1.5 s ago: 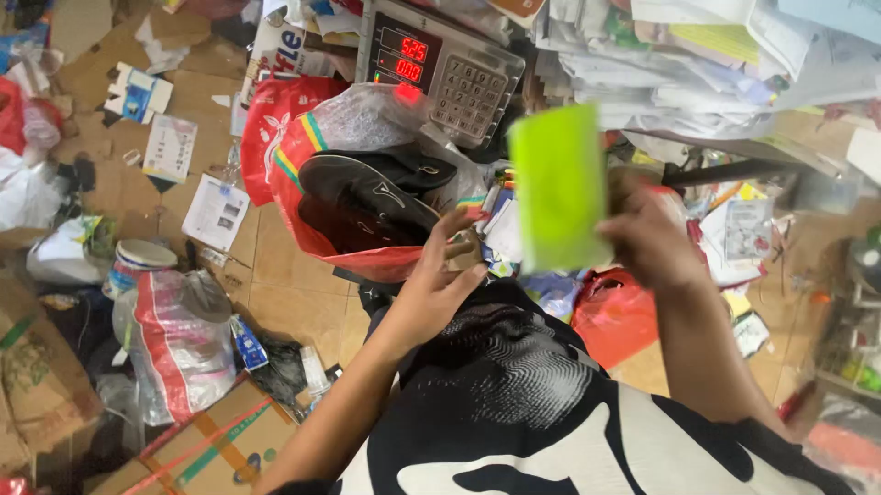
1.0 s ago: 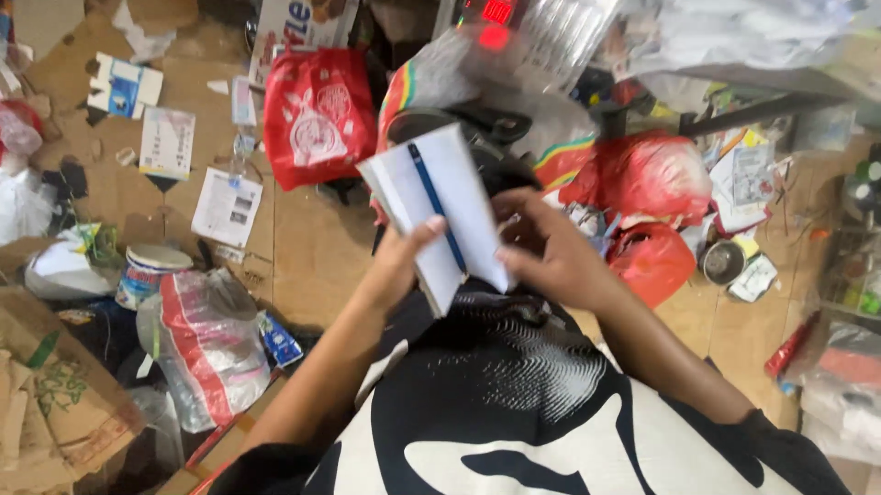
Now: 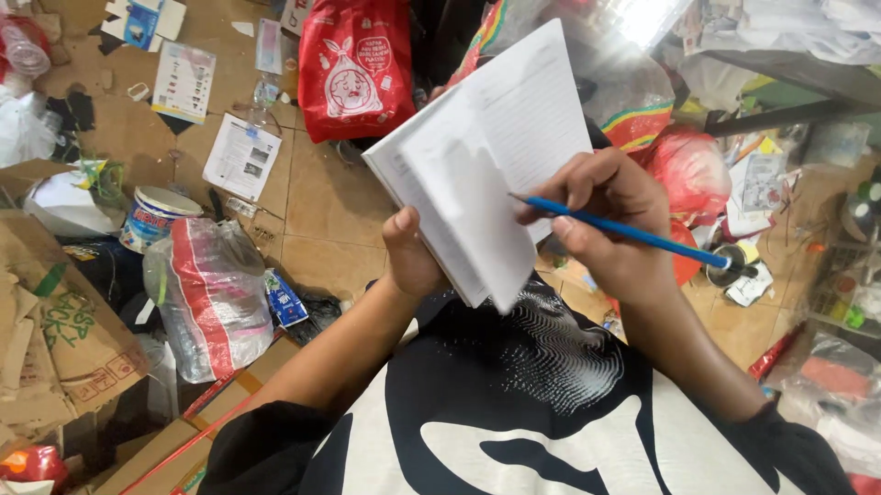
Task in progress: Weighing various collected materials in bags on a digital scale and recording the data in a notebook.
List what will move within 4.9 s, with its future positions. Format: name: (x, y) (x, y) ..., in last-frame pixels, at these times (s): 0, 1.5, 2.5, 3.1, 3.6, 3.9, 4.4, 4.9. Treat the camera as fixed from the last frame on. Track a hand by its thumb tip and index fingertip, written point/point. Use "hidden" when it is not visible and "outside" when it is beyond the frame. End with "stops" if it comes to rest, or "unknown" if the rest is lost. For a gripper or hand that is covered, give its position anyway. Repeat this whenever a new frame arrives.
small lined notebook with green cover: (485, 162) (637, 164) (658, 179) (645, 179) (635, 181) (628, 181) (589, 194) (555, 213)
blue pencil: (622, 231) (625, 250) (639, 259) (632, 262) (624, 257) (623, 259) (600, 269) (568, 288)
left hand: (404, 211)/(486, 180) (491, 100)/(586, 85) (526, 104)/(618, 97) (522, 116)/(612, 92) (516, 111)/(601, 90) (509, 119)/(594, 95) (476, 147)/(551, 123) (445, 178)/(516, 148)
right hand: (559, 221)/(577, 207) (547, 186)/(571, 184) (559, 190)/(587, 188) (553, 198)/(578, 194) (547, 192)/(575, 191) (540, 199)/(567, 195) (527, 212)/(546, 212) (498, 236)/(514, 230)

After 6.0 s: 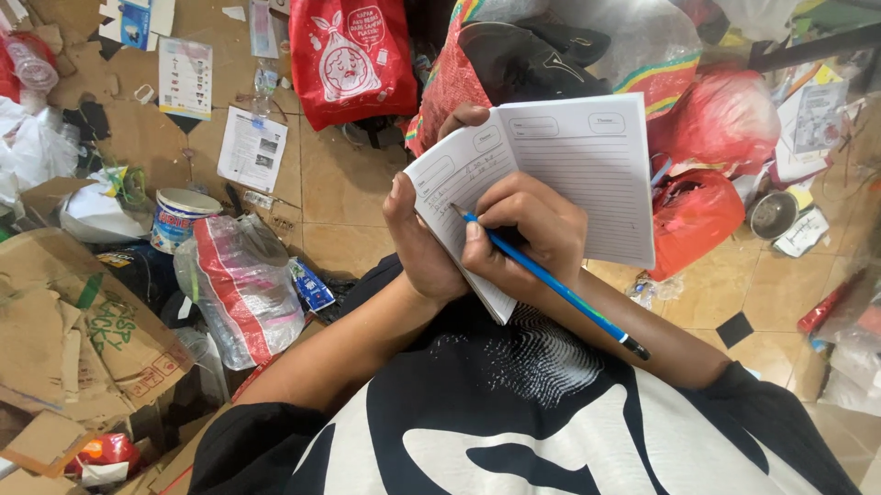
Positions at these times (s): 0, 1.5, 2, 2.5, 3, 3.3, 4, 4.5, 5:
small lined notebook with green cover: (526, 195) (522, 192) (513, 195) (512, 194) (515, 198) (514, 199) (506, 198) stops
blue pencil: (549, 281) (567, 268) (570, 282) (561, 272) (566, 276) (568, 278) (554, 275) stops
left hand: (389, 175)/(474, 125) (416, 193)/(471, 127) (418, 206)/(468, 128) (418, 201)/(468, 136) (420, 206)/(467, 133) (418, 207)/(466, 133) (408, 208)/(455, 141) (410, 206)/(455, 139) (405, 206)/(454, 133)
right hand: (471, 223)/(487, 219) (500, 222)/(509, 206) (496, 228)/(515, 221) (488, 220)/(509, 215) (494, 225)/(512, 219) (494, 227)/(513, 220) (481, 227)/(501, 219) (480, 220)/(497, 215) (483, 219)/(501, 214)

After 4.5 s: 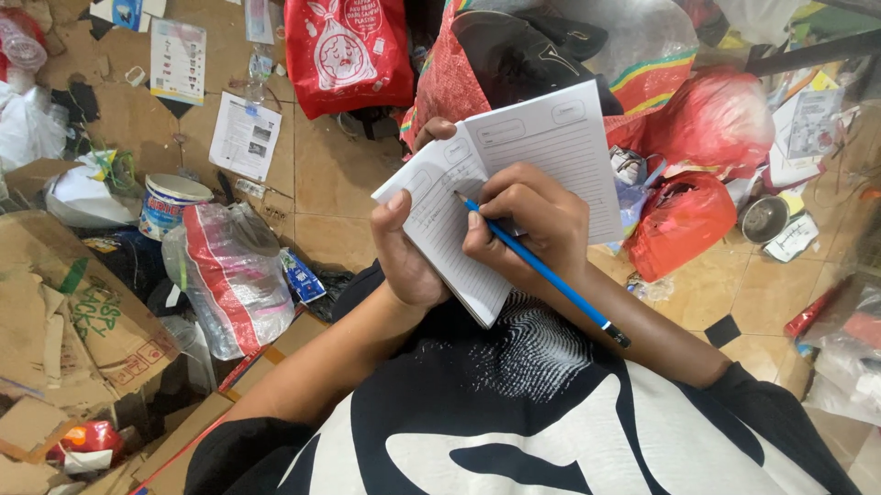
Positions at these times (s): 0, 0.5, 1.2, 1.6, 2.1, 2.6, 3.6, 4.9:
small lined notebook with green cover: (497, 190) (495, 189) (497, 188) (494, 189) (494, 187) (480, 192) (433, 198) hidden
blue pencil: (542, 268) (544, 266) (551, 269) (539, 267) (534, 262) (559, 169) hidden hidden
red and clear striped sack of black shoes: (542, 58) (542, 58) (542, 58) (542, 58) (542, 58) (542, 58) (542, 58) (565, 75)
left hand: (398, 199)/(447, 133) (394, 198)/(446, 126) (396, 196)/(448, 132) (393, 195)/(443, 125) (393, 193)/(441, 133) (398, 177)/(443, 122) (354, 141)/(383, 118) (531, 208)/(519, 172)
right hand: (471, 215)/(488, 211) (475, 214)/(492, 210) (487, 209)/(507, 211) (476, 208)/(495, 210) (475, 200)/(494, 202) (523, 224)/(526, 166) (478, 286)/(470, 226) (574, 172)/(575, 93)

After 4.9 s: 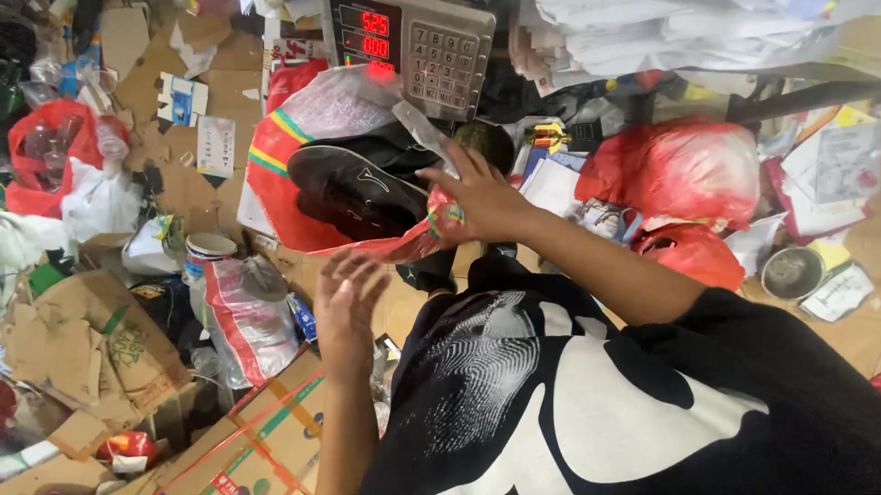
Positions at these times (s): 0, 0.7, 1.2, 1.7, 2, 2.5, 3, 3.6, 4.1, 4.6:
red and clear striped sack of black shoes: (361, 172) (320, 195) (362, 246) (359, 275) (361, 289) (412, 419) (492, 459) (680, 335) (707, 233) (647, 204)
left hand: (343, 286)/(349, 252) (321, 240)/(274, 194) (327, 229)/(311, 227) (342, 278)/(331, 274) (343, 297)/(346, 300) (394, 365)/(385, 370) (466, 418)/(450, 410) (617, 324)/(598, 324) (605, 243)/(590, 259) (573, 198)/(559, 211)
right hand: (440, 238)/(423, 170) (433, 235)/(446, 198) (503, 216)/(510, 215) (519, 271)/(508, 269) (540, 298)/(525, 297) (561, 443)/(541, 448) outside (781, 414)/(764, 413) (732, 279)/(723, 286) (664, 231)/(653, 237)

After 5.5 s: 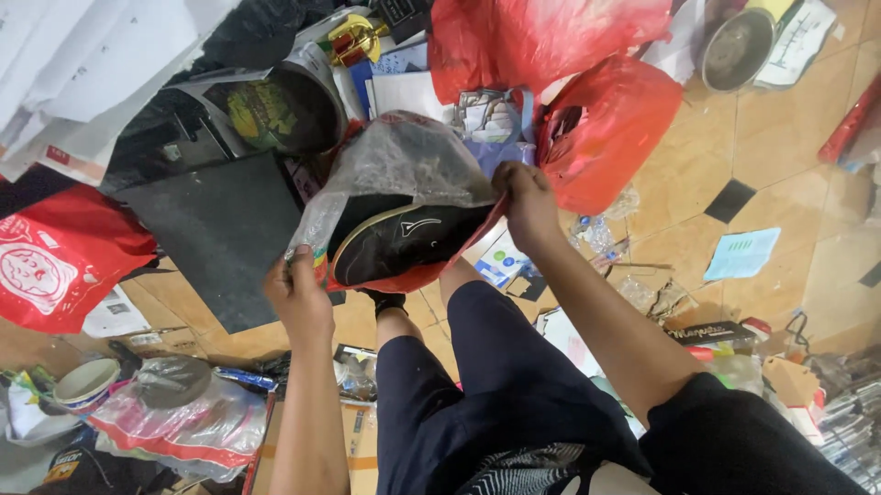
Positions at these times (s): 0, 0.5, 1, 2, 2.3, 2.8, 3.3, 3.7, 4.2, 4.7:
red and clear striped sack of black shoes: (402, 209) (442, 89) (510, 75) (525, 62) (491, 68) (450, 26) outside stops
left hand: (302, 249)/(310, 265) (301, 132)/(311, 128) (484, 184)/(443, 138) (467, 131)/(444, 127) (440, 71)/(405, 50) (396, 218)/(360, 190) (376, 260)/(361, 239) (385, 253)/(377, 231) (356, 359)/(353, 345) (374, 423)/(366, 404)

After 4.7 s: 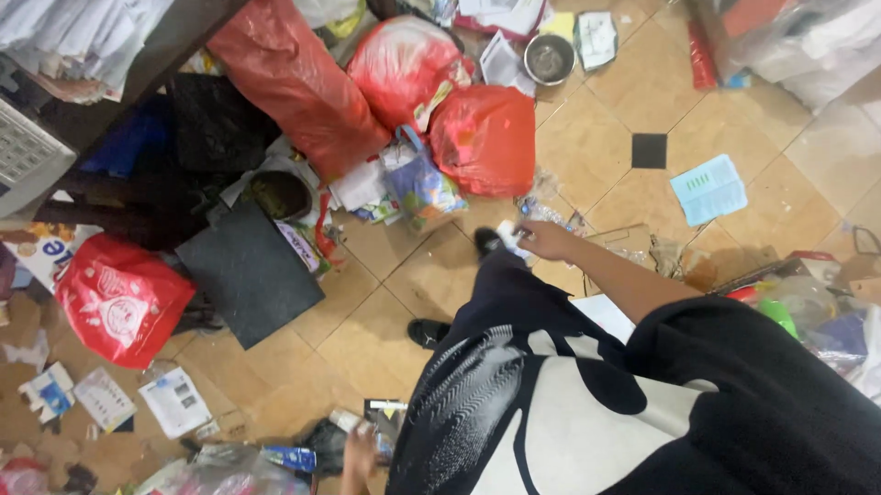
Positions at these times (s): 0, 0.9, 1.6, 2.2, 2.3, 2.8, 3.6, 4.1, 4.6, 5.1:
left hand: (367, 428)/(361, 416) (399, 315)/(392, 305) (371, 257)/(366, 249) (373, 327)/(370, 318) (370, 331)/(365, 323) (449, 209)/(441, 195) (511, 177)/(499, 171) (516, 219)/(507, 212) (520, 196)/(510, 191) (515, 203)/(505, 199)
right hand: (517, 246)/(513, 235) (559, 172)/(554, 170) (536, 139)/(526, 133) (535, 122)/(528, 119) (535, 125)/(527, 124) (623, 86)/(624, 87) (657, 40)/(650, 39) (658, 19)/(651, 19) (644, 17)/(636, 16) (651, 17)/(645, 16)

